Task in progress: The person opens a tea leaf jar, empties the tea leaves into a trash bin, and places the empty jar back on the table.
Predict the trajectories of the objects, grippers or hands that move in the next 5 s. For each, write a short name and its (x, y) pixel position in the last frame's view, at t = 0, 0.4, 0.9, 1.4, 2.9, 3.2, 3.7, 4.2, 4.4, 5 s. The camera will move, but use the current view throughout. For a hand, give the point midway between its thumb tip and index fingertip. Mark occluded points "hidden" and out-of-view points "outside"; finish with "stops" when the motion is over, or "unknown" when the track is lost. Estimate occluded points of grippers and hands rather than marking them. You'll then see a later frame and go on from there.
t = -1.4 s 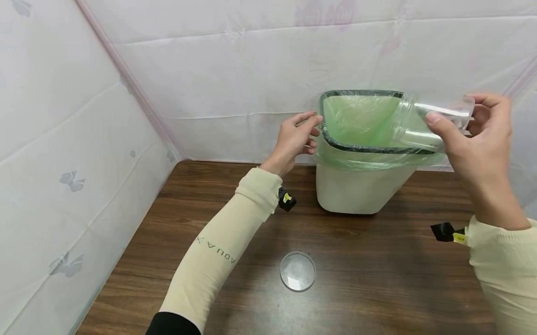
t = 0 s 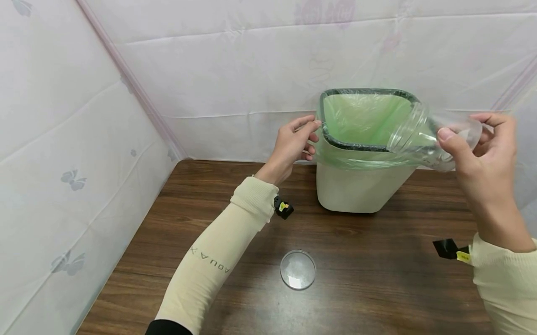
clear plastic jar: (433, 138) (431, 143) (428, 148) (426, 155) (418, 175) (415, 178) (412, 184) (412, 189) (410, 190) (408, 196)
left hand: (312, 118) (310, 119) (308, 121) (307, 122) (304, 127) (303, 128) (301, 129) (299, 131) stops
right hand: (453, 126) (453, 135) (441, 144) (433, 152) (417, 178) (413, 182) (409, 187) (407, 188) (405, 190) (401, 194)

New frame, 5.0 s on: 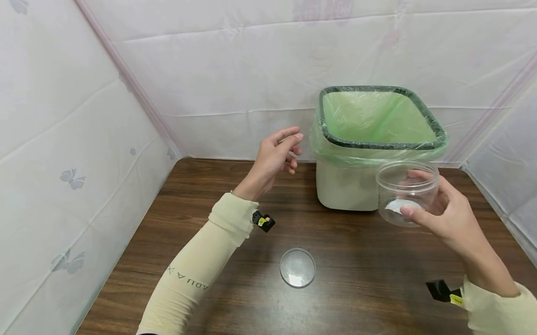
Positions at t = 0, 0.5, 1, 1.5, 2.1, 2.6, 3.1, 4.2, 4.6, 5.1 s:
clear plastic jar: (407, 194) (403, 200) (400, 205) (393, 211) (385, 215) (382, 219) (373, 225) (358, 238) (356, 240) (351, 246)
left hand: (296, 131) (295, 134) (294, 135) (292, 138) (291, 139) (291, 142) (290, 144) (287, 149) (285, 151) (287, 156)
right hand: (400, 192) (395, 198) (393, 204) (385, 210) (378, 214) (375, 217) (366, 222) (352, 236) (350, 240) (346, 248)

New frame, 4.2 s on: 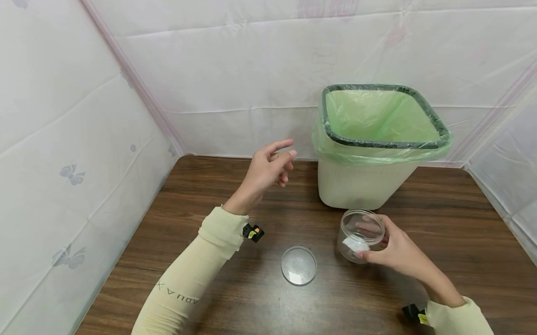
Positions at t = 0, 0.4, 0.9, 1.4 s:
clear plastic jar: (360, 236) (358, 239) (352, 245) (352, 249)
left hand: (289, 147) (287, 149) (289, 154) (291, 159)
right hand: (354, 235) (352, 239) (348, 247) (347, 251)

